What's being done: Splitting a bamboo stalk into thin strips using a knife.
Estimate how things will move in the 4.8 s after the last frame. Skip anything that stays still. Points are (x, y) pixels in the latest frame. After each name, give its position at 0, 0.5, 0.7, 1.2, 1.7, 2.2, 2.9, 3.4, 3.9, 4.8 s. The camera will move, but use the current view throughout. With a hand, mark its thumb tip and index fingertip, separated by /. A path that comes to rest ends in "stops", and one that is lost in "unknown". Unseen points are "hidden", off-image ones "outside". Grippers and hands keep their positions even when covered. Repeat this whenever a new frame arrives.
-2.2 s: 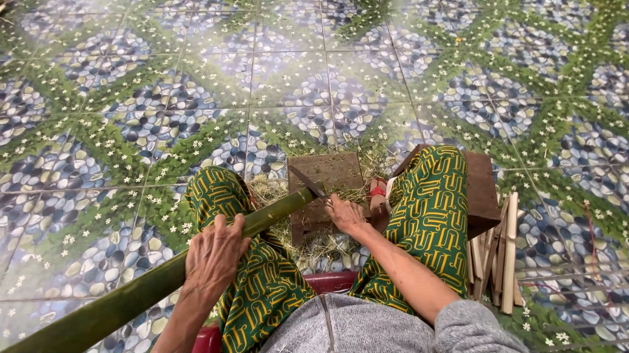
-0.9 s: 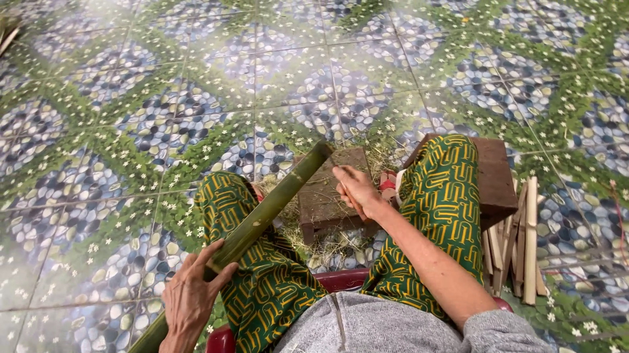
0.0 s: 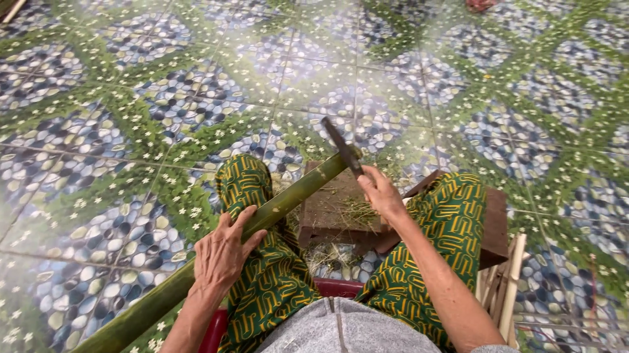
green bamboo stalk: (231, 243) (240, 235) (241, 234) (237, 234) (237, 235) (238, 232) stops
knife with dark blade and wooden handle: (356, 168) (363, 173) (365, 173) (364, 171) (374, 175) (356, 174) (368, 169) (346, 184) (361, 165) (351, 175)
right hand: (362, 177)/(362, 170) (368, 187)/(372, 169) (365, 193)/(366, 185) (360, 191)/(364, 192) (375, 188)/(382, 191) (359, 192)/(367, 193) (369, 191)/(377, 191) (355, 200)/(367, 198) (360, 183)/(364, 193) (354, 194)/(366, 192)

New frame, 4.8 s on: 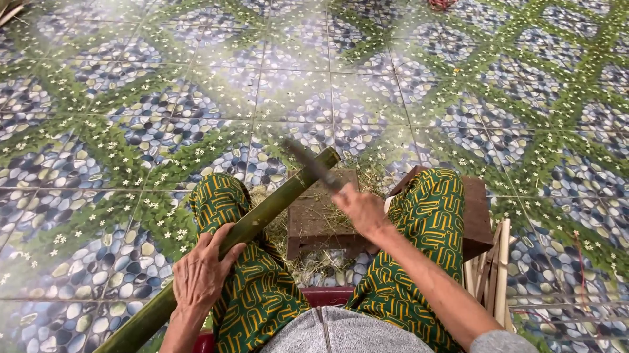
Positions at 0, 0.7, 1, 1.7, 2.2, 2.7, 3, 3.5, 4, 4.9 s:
green bamboo stalk: (220, 249) (224, 244) (226, 244) (227, 246) (227, 243) (230, 238) (230, 240) (228, 243) (231, 240) (230, 233)
knife with dark blade and wooden handle: (330, 181) (324, 180) (339, 167) (339, 171) (343, 172) (342, 160) (340, 163) (336, 166) (340, 166) (354, 153)
right hand: (335, 199)/(346, 196) (330, 194)/(340, 199) (339, 186)/(351, 185) (342, 186)/(354, 184) (346, 193)/(358, 192) (344, 178)/(354, 179) (342, 180)/(352, 182) (338, 181)/(351, 179) (335, 187)/(350, 185) (359, 177)/(368, 178)

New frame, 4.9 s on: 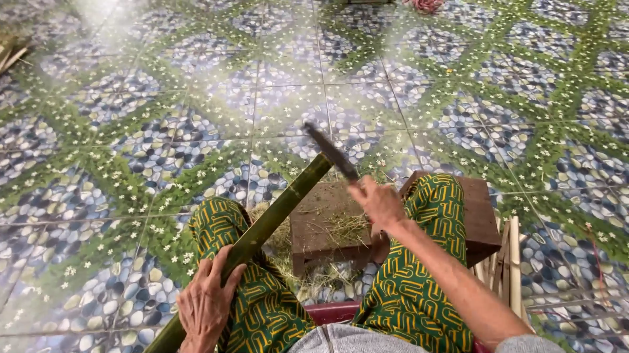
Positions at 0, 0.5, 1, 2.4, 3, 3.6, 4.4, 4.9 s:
knife with dark blade and wooden handle: (347, 170) (332, 180) (339, 184) (335, 188) (341, 190) (375, 162) (338, 187) (328, 199)
right hand: (354, 193)/(363, 193) (333, 197)/(345, 195) (349, 201)/(356, 197) (340, 204)/(352, 213) (341, 208)/(356, 202) (370, 183)/(374, 194) (343, 204)/(353, 205) (336, 211)/(346, 211)

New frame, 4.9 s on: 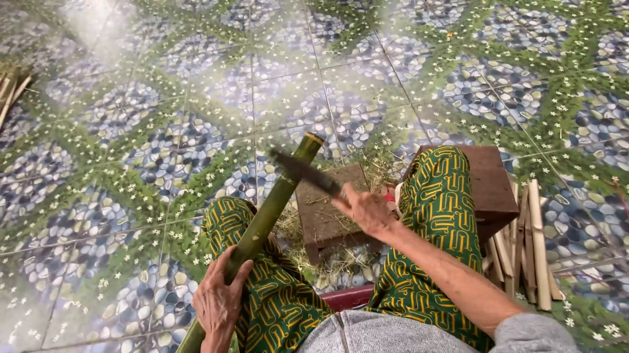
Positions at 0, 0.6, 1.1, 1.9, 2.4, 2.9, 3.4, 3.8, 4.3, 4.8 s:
green bamboo stalk: (237, 262) (245, 254) (273, 250) (265, 250) stops
knife with dark blade and wooden handle: (327, 185) (327, 178) (363, 197) (346, 202) (337, 201) (334, 203) stops
left hand: (249, 264)/(232, 247) (258, 258)/(240, 241) (283, 260)/(266, 236) (278, 254)/(261, 232) stops
right hand: (337, 197)/(348, 195) (326, 200)/(335, 210) (345, 210)/(342, 211) (331, 220)/(329, 221) (324, 221)/(321, 222) (321, 224)/(320, 227) stops

